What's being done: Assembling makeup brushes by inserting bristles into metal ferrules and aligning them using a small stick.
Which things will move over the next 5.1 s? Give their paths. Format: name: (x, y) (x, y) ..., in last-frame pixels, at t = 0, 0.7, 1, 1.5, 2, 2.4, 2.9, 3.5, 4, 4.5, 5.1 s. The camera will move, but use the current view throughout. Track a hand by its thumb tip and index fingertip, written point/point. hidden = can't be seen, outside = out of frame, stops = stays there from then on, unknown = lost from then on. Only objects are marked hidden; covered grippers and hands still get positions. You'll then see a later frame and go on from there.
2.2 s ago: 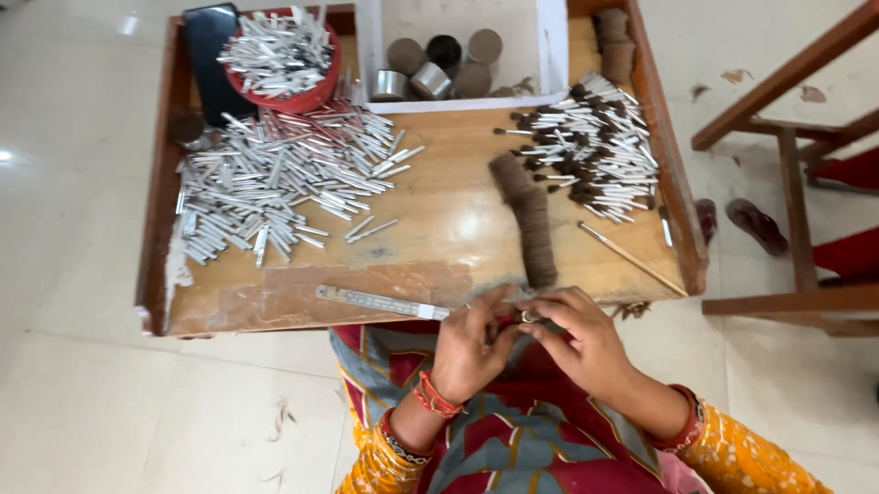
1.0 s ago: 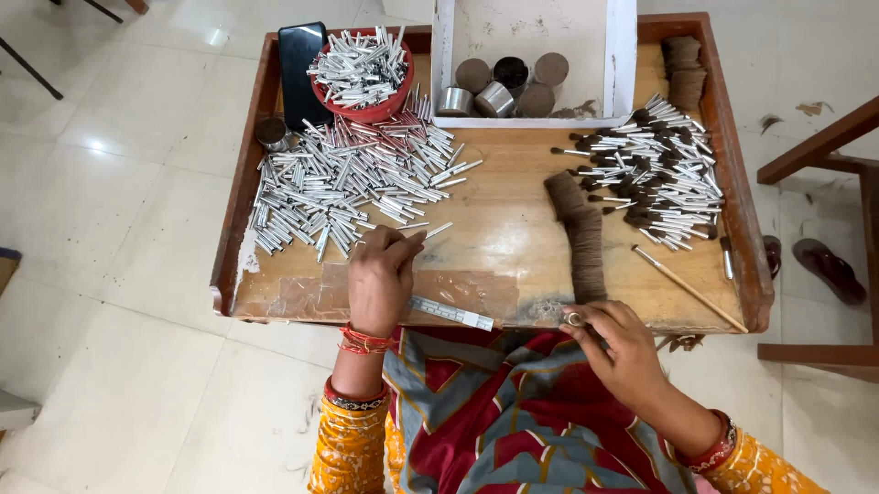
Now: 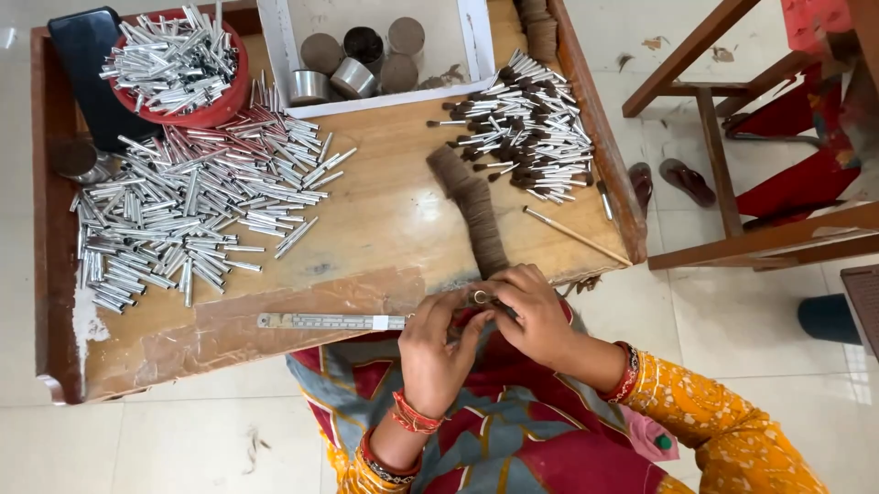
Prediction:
tuft of brown bristles: (479, 295) (475, 291) (474, 292) (479, 307) (485, 347) (489, 348) (479, 360) (503, 343) (504, 342) (480, 343) (485, 352)
silver metal ferrule: hidden hidden hidden hidden hidden hidden hidden hidden hidden (409, 321) (471, 350)
left hand: (484, 313)/(465, 292) (467, 305)/(463, 290) (467, 304)/(460, 291) (472, 333)/(475, 318) (481, 354)/(490, 350) (470, 351)/(474, 350) (475, 360)/(479, 357) (242, 261)/(240, 259) (252, 246)/(248, 242) (419, 334)/(418, 317) (459, 346)/(456, 339)
right hand: (492, 312)/(475, 286) (484, 309)/(473, 276) (476, 299)/(469, 287) (501, 318)/(491, 310) (505, 351)/(498, 343) (510, 359)/(503, 351) (498, 367)/(486, 353) (517, 342)/(504, 327) (520, 344)/(505, 328) (503, 342)/(490, 333) (502, 354)/(495, 341)

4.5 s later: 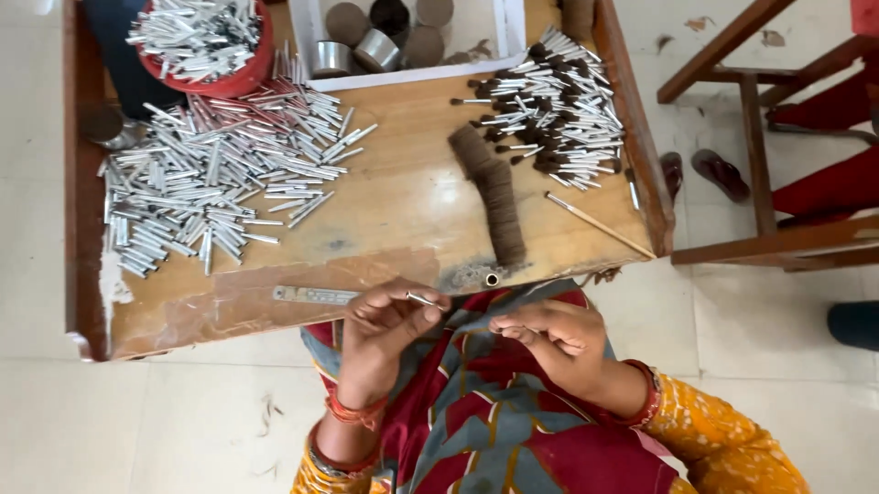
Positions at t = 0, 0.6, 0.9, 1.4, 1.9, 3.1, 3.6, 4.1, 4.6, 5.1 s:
silver metal ferrule: (423, 301) (484, 333) (488, 336) (474, 325) (484, 328) (488, 329) (496, 331) (518, 325) (442, 291) (449, 289)
silver metal ferrule: hidden hidden hidden hidden hidden hidden hidden (392, 198) (378, 125) (378, 125)
metal-tipped wooden stick: (600, 225) (600, 225) (600, 225) (600, 225) (600, 225) (600, 225) (600, 225) (600, 225) (601, 218) (539, 319)
left hand: (433, 314)/(432, 297) (471, 328)/(469, 321) (474, 330)/(473, 324) (472, 325)/(466, 320) (475, 331)/(471, 323) (477, 337)/(469, 325) (483, 339)/(479, 328) (470, 315)/(446, 289) (438, 296)/(438, 287) (449, 291)/(448, 284)
right hand: (516, 326)/(504, 317) (515, 339)/(509, 325) (512, 341)/(508, 329) (504, 338)/(496, 322) (509, 341)/(494, 316) (503, 359)/(508, 313) (501, 347)/(498, 309) (532, 327)/(535, 318) (592, 226)/(590, 205) (528, 323)/(505, 303)

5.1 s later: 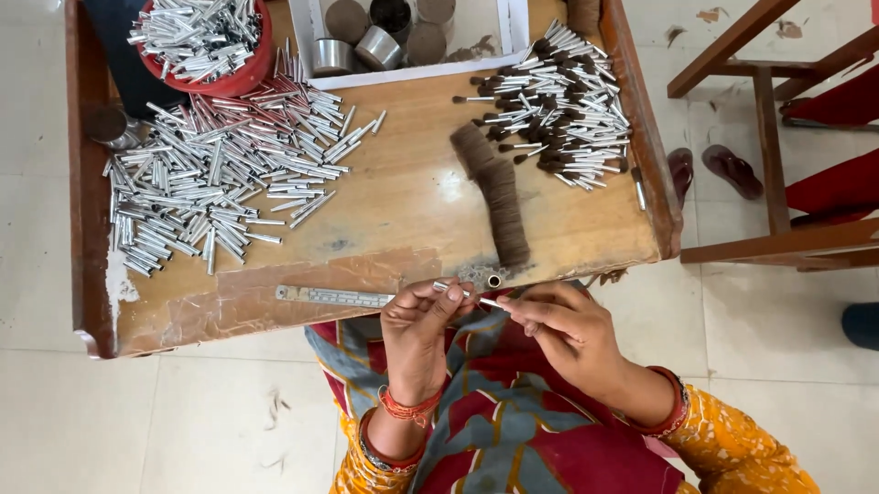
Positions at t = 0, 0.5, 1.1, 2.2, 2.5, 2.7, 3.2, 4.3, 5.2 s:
silver metal ferrule: (450, 290) (468, 298) (485, 299) (496, 314) (484, 325) (462, 329) (439, 304) (527, 219) (566, 194)
metal-tipped wooden stick: (543, 320) (547, 329) (601, 231) stops
left hand: (451, 291)/(450, 285) (469, 306)/(458, 299) (488, 312)/(482, 300) (503, 324)/(497, 310) (489, 347)/(476, 339) (454, 350)/(450, 338) (388, 319)/(379, 298) (412, 298)/(402, 277) (515, 252)/(514, 232)
right hand: (531, 323)/(507, 303) (527, 324)/(505, 306) (534, 268)/(531, 256) (505, 306)/(510, 302) (490, 336)/(492, 326) (479, 335)/(477, 325) (456, 323)/(435, 304) (536, 236)/(528, 216) (550, 280)/(532, 261)

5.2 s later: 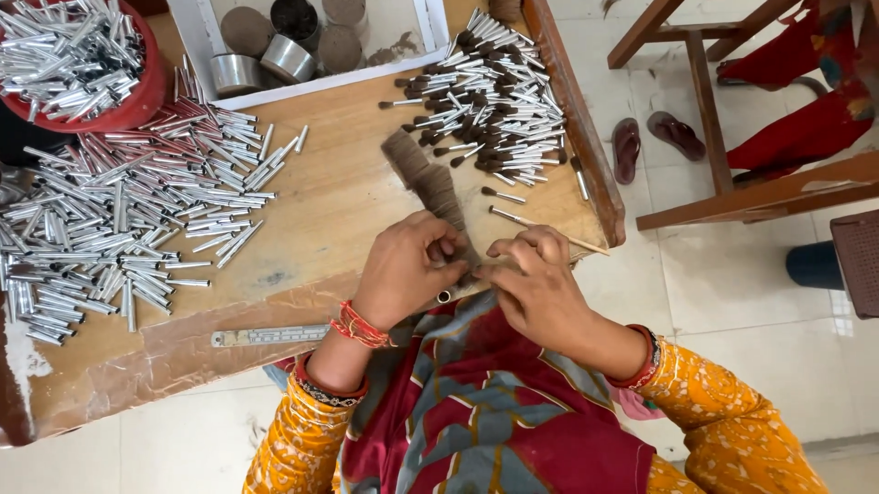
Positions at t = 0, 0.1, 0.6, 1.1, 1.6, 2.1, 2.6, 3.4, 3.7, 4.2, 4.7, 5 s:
small brass shaping cup: (444, 296) (444, 296) (444, 296) (444, 296) (444, 296) (444, 296) (444, 296) (453, 302) (455, 305) (450, 315) (449, 303) (448, 300)
tuft of brown bristles: (471, 268) (469, 268) (474, 271) (466, 284) (459, 308) (479, 346) (486, 344) (452, 297) (455, 302) (451, 312) (450, 299) (449, 296)
left hand: (463, 267)/(459, 245) (463, 271)/(458, 250) (467, 271)/(458, 254) (446, 263)/(429, 256) (444, 334)/(437, 315) (463, 345)/(463, 346) (449, 345)/(452, 343) (446, 310)/(444, 293) (444, 314)/(440, 295) (447, 323)/(414, 300) (317, 279)/(305, 262) (232, 264)/(222, 261)
right hand: (503, 289)/(482, 273) (493, 293)/(480, 277) (493, 290)/(482, 280) (488, 296)/(475, 282) (484, 321)/(478, 306) (479, 361)/(470, 326) (486, 342)/(479, 335) (468, 307)/(456, 291) (467, 314)/(453, 283) (461, 332)/(444, 302) (455, 317)/(445, 297) (456, 309)/(447, 288)

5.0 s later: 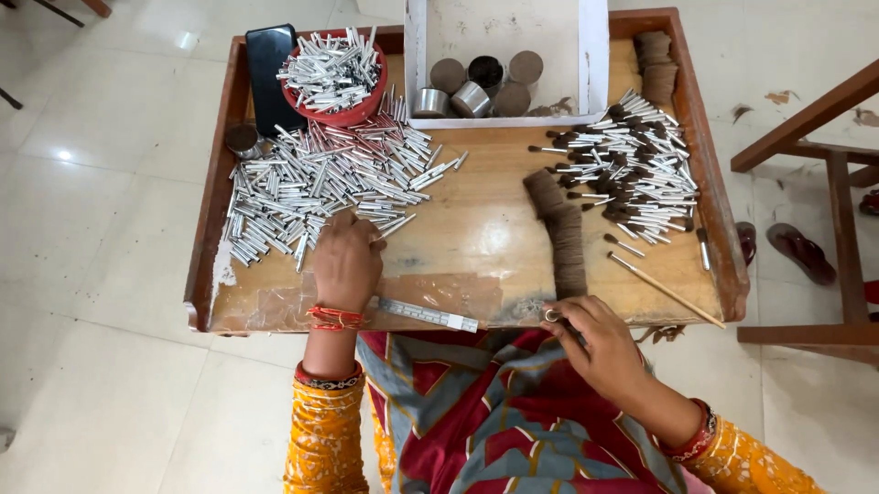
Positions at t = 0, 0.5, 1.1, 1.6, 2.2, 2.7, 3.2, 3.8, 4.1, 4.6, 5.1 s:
tuft of brown bristles: (551, 314) (548, 319) (553, 314) (551, 313) (548, 311) (548, 310) (557, 319) (557, 356) (558, 353) (565, 369) (554, 363)
thin silver metal tube: (396, 228) (415, 231) (406, 231) stops
left hand: (378, 242)/(372, 238) (396, 246)/(400, 234) (525, 321)/(511, 302) (554, 324)/(539, 303) (545, 322)/(537, 307) (540, 323)/(536, 307) (545, 345)/(539, 328) (546, 360)/(554, 363) (535, 354)/(540, 356) (549, 368)/(549, 364) (520, 350)/(521, 348)
right hand: (554, 328)/(551, 306) (553, 333)/(549, 311) (551, 326)/(549, 305) (560, 331)/(552, 304) (562, 335)/(551, 305) (550, 320)/(544, 300) (570, 324)/(564, 317) (574, 360)/(566, 348) (597, 354)/(590, 344) (564, 380)/(558, 352) (570, 372)/(558, 356)

